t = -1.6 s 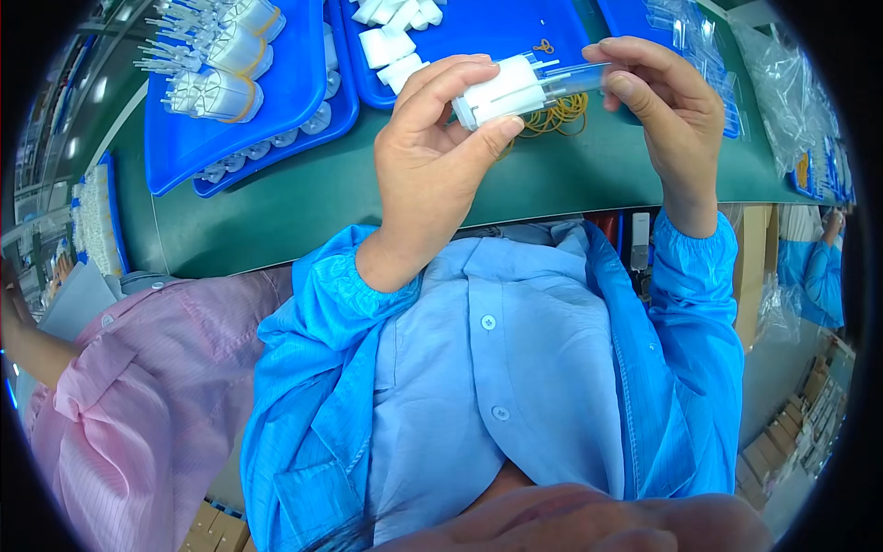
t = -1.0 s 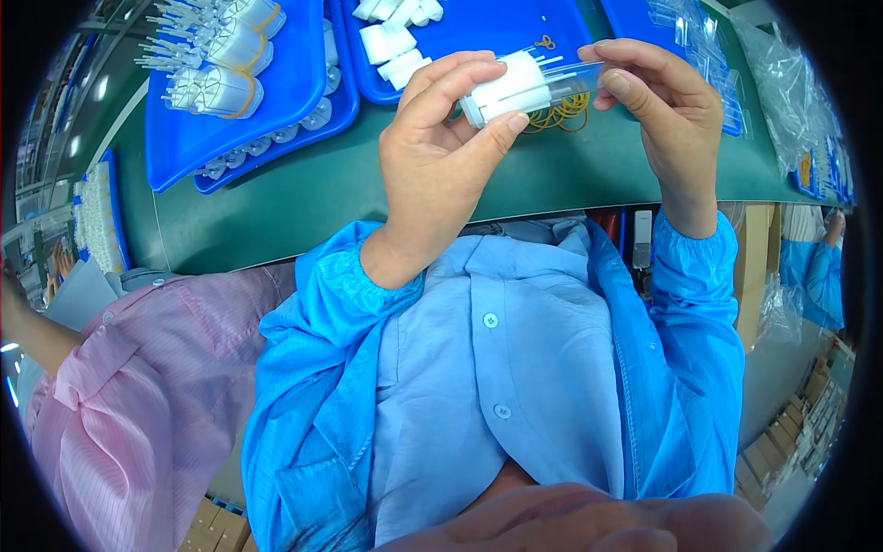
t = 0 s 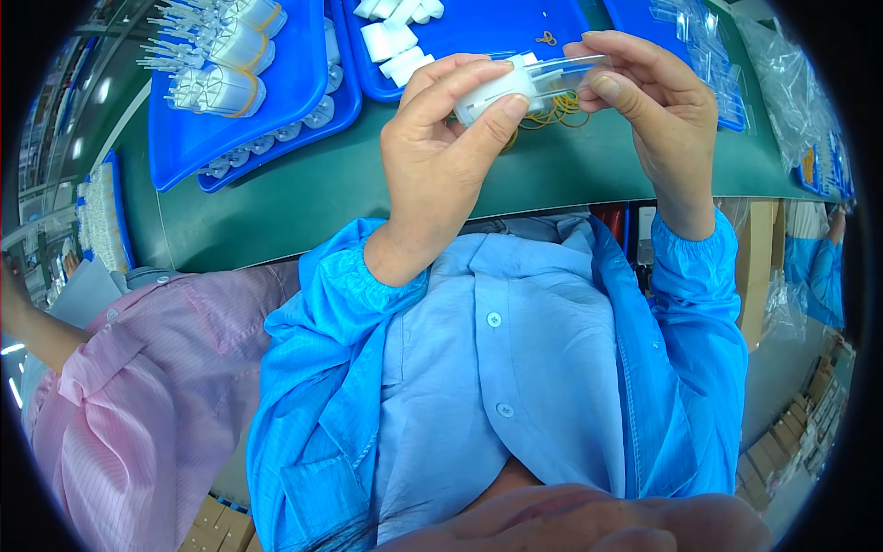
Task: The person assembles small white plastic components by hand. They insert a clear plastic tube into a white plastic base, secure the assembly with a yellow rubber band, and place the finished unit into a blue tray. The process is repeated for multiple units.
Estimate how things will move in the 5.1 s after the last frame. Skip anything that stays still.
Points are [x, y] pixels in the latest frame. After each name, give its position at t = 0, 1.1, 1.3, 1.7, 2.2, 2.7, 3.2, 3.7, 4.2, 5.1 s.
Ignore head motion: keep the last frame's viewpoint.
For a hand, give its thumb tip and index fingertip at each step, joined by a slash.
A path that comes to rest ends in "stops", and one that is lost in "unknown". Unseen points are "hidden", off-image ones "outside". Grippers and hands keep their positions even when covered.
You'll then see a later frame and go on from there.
white cylindrical plastic assembly: [497, 91] [501, 88] [509, 86] [522, 89] [505, 84] [515, 96] [509, 86] [475, 83] [494, 76] [493, 92]
clear plastic tube: [567, 73] [567, 76] [572, 65] [569, 53] [532, 35] [529, 49] [518, 80] hidden hidden hidden
clear plastic tube: hidden hidden hidden hidden hidden hidden hidden hidden [637, 24] [592, 60]
left hand: [523, 110]/[507, 68] [515, 107]/[487, 84] [520, 109]/[494, 90] [520, 106]/[495, 94] [499, 93]/[483, 88] [436, 86]/[492, 87] [414, 88]/[481, 79] [473, 89]/[446, 69] [503, 89]/[478, 56] [508, 120]/[477, 61]
right hand: [603, 78]/[588, 39] [612, 77]/[596, 39] [611, 60]/[597, 23] [611, 46]/[605, 23] [530, 135]/outside [514, 125]/[533, 4] [521, 117]/[529, 65] [594, 52]/[607, 5] [648, 38]/[647, 26] [635, 68]/[614, 30]

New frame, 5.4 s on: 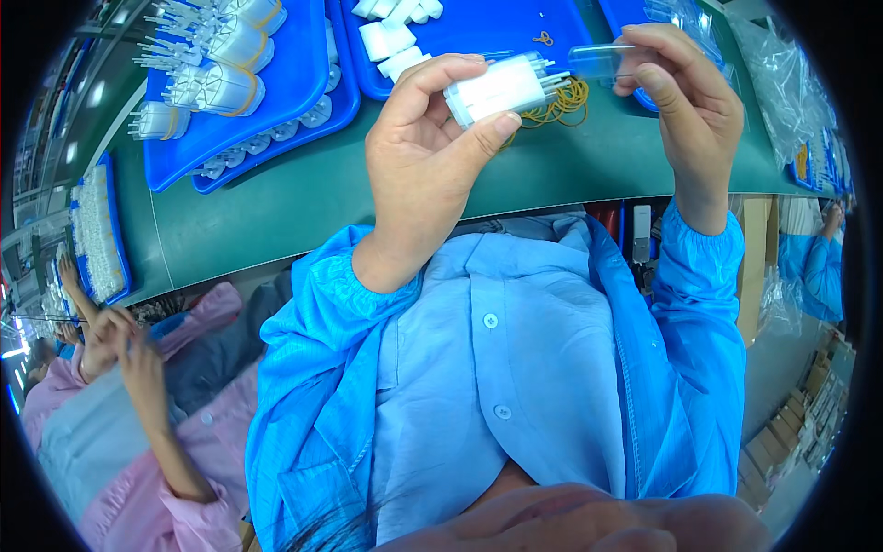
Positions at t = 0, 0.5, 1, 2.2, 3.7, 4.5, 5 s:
clear plastic tube: [604, 61] [593, 66] [586, 77] [576, 78] [566, 84] [522, 34] [508, 36]
left hand: [513, 121]/[481, 60] [500, 115]/[476, 57] [500, 118]/[487, 65] [518, 110]/[505, 71] [526, 114]/[519, 89] [483, 90]/[470, 102] [475, 87]/[465, 88]
right hand: [646, 72]/[627, 35] [633, 71]/[614, 37] [622, 87]/[603, 49] [624, 92]/[603, 49] [603, 77]/[589, 42] [506, 144]/outside [501, 129]/outside

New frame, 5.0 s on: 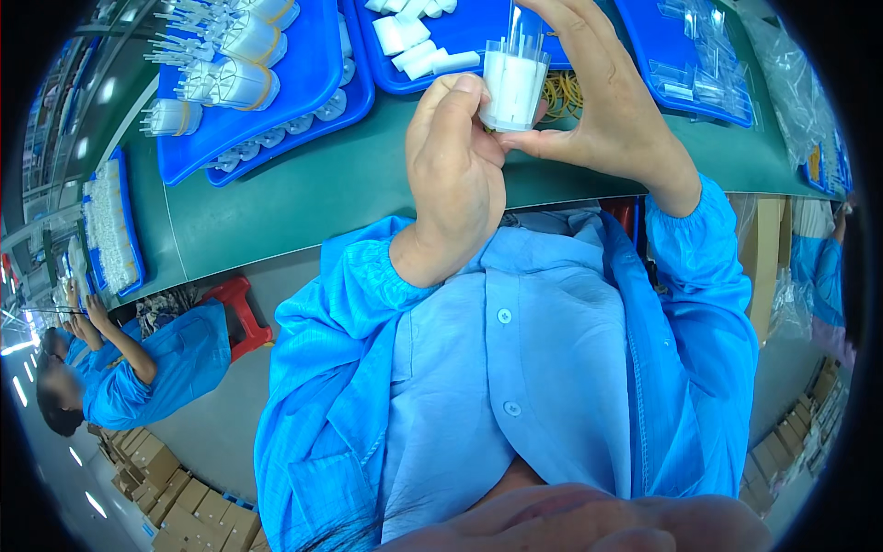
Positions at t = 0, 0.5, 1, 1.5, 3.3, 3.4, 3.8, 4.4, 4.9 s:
white cylindrical plastic assembly: [512, 90] [513, 83] [520, 79] [508, 74] [513, 97] [514, 98] [489, 89] [405, 134] [405, 137]
clear plastic tube: [526, 30] [527, 30] [532, 31] [514, 69] hidden hidden hidden hidden hidden
left hand: [493, 80]/[482, 82] [516, 89]/[498, 82] [505, 90]/[498, 79] [466, 80]/[485, 60] [522, 69]/[539, 64] [523, 71]/[541, 65] [544, 112]/[514, 68] [446, 125]/[419, 94] [439, 148]/[405, 107]
right hand: [518, 124]/outside [520, 114]/outside [529, 117]/outside [521, 103]/[529, 50] [528, 126]/[532, 40] [529, 127]/[534, 42] [536, 127]/[545, 18] [555, 85]/[541, 73] [512, 106]/[505, 94]

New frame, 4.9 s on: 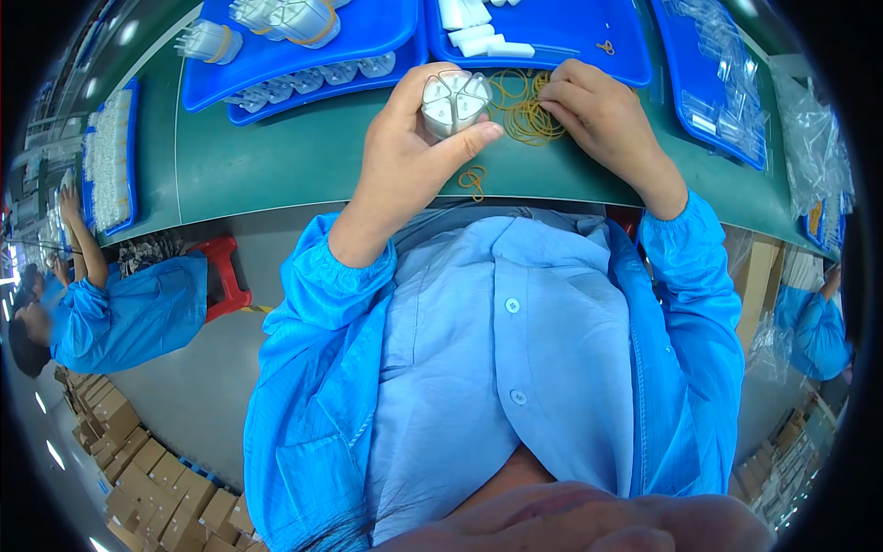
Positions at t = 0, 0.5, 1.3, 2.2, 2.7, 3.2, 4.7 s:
white cylindrical plastic assembly: [454, 105] [533, 87] [508, 89] [564, 107] [226, 78] [210, 58] [213, 60]
yellow rubber band: hidden [553, 53] [540, 134] [523, 115] [234, 111] [223, 73] [230, 64]
left hand: [484, 122]/[461, 77] [553, 115]/[529, 35] [537, 109]/[541, 92] [566, 138]/[545, 46] [280, 81]/[228, 55] [235, 56]/[182, 55] unknown
right hand: [554, 101]/[549, 90] [578, 56]/[574, 45] [572, 157]/[567, 126] [528, 142]/outside [574, 101]/[574, 25] [572, 98]/[566, 51] [629, 69]/[631, 25]

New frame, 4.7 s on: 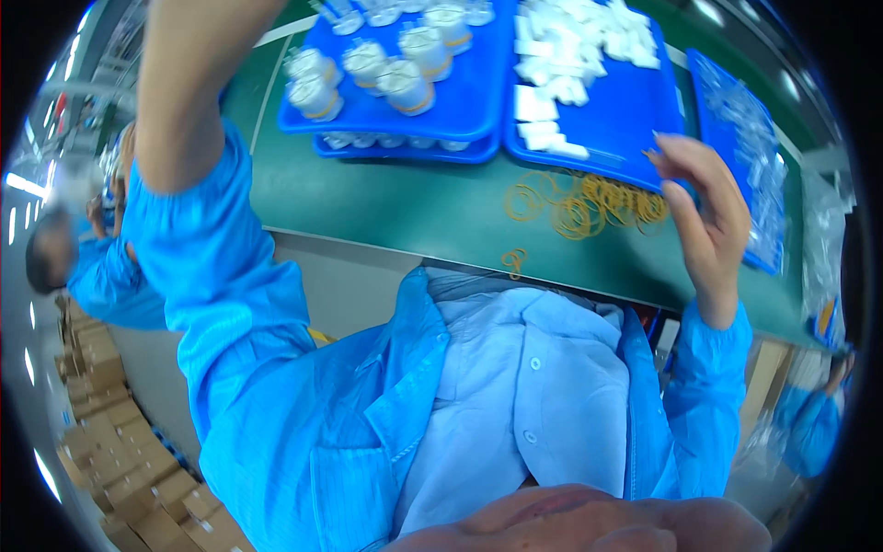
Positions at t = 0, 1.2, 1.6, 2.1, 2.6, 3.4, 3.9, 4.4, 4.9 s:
white pronged plastic base: hidden [607, 121] [585, 107] [590, 107] [592, 120] [598, 123] [600, 127] [583, 119] [588, 122]
white plastic wedge piece: hidden hidden [648, 84] [671, 128] [684, 124] [646, 140] [631, 139] [612, 131] [619, 136]
left hand: outside [593, 133]/[586, 99] [584, 129]/[574, 82] [589, 131]/[580, 84] [593, 147]/[590, 94] [599, 148]/[596, 99] [601, 154]/[600, 103] [595, 141]/[584, 96] [598, 150]/[584, 100]
right hand: [660, 189]/[668, 150] [599, 83]/[594, 62] [656, 95]/[649, 75] [685, 138]/[684, 114] [703, 139]/[709, 118] [679, 142]/[664, 120] [662, 142]/[649, 125] [657, 138]/[651, 122] [594, 59]/[605, 58]

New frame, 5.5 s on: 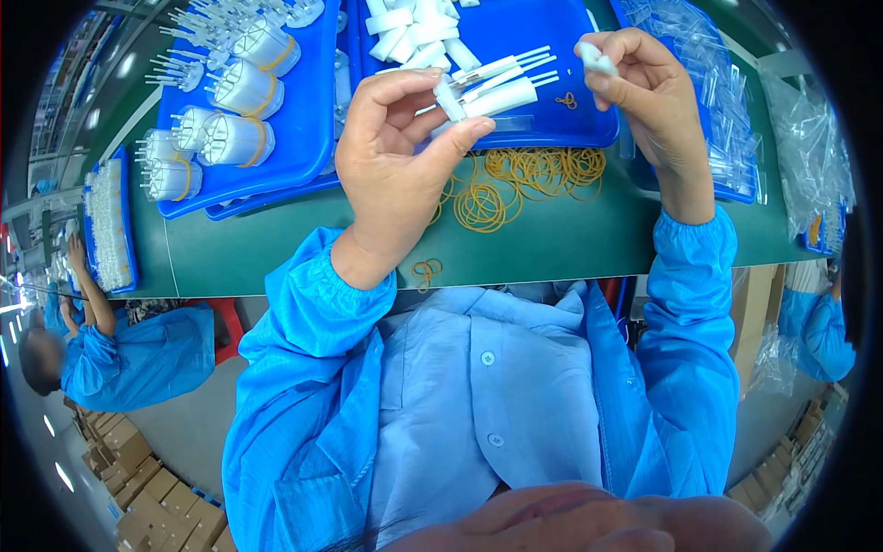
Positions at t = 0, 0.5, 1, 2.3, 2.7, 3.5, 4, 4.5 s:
white pronged plastic base: [453, 101] [460, 105] [468, 105] [475, 106] [483, 110] [464, 115] [461, 104] [451, 99]
white plastic wedge piece: [501, 98] [505, 102] [515, 107] [510, 107] [522, 112] [511, 120] [504, 102] [492, 92]
white plastic wedge piece: [596, 59] [580, 64] [559, 81] [540, 87] [522, 97] [507, 105] [496, 86] [479, 73]
white plastic wedge piece: hidden hidden hidden hidden hidden hidden [442, 45] [574, 37]
left hand: [481, 128]/[437, 78] [487, 131]/[448, 85] [484, 128]/[456, 87] [489, 129]/[463, 83] [495, 134]/[472, 86] [492, 141]/[458, 83] [481, 124]/[462, 74] [473, 122]/[431, 73]
right hand: [604, 79]/[603, 59] [609, 65]/[600, 44] [592, 81]/[584, 52] [583, 86]/[567, 61] [568, 109]/[554, 87] [469, 30]/[455, 13] [457, 49]/[447, 30] [597, 40]/[577, 26]

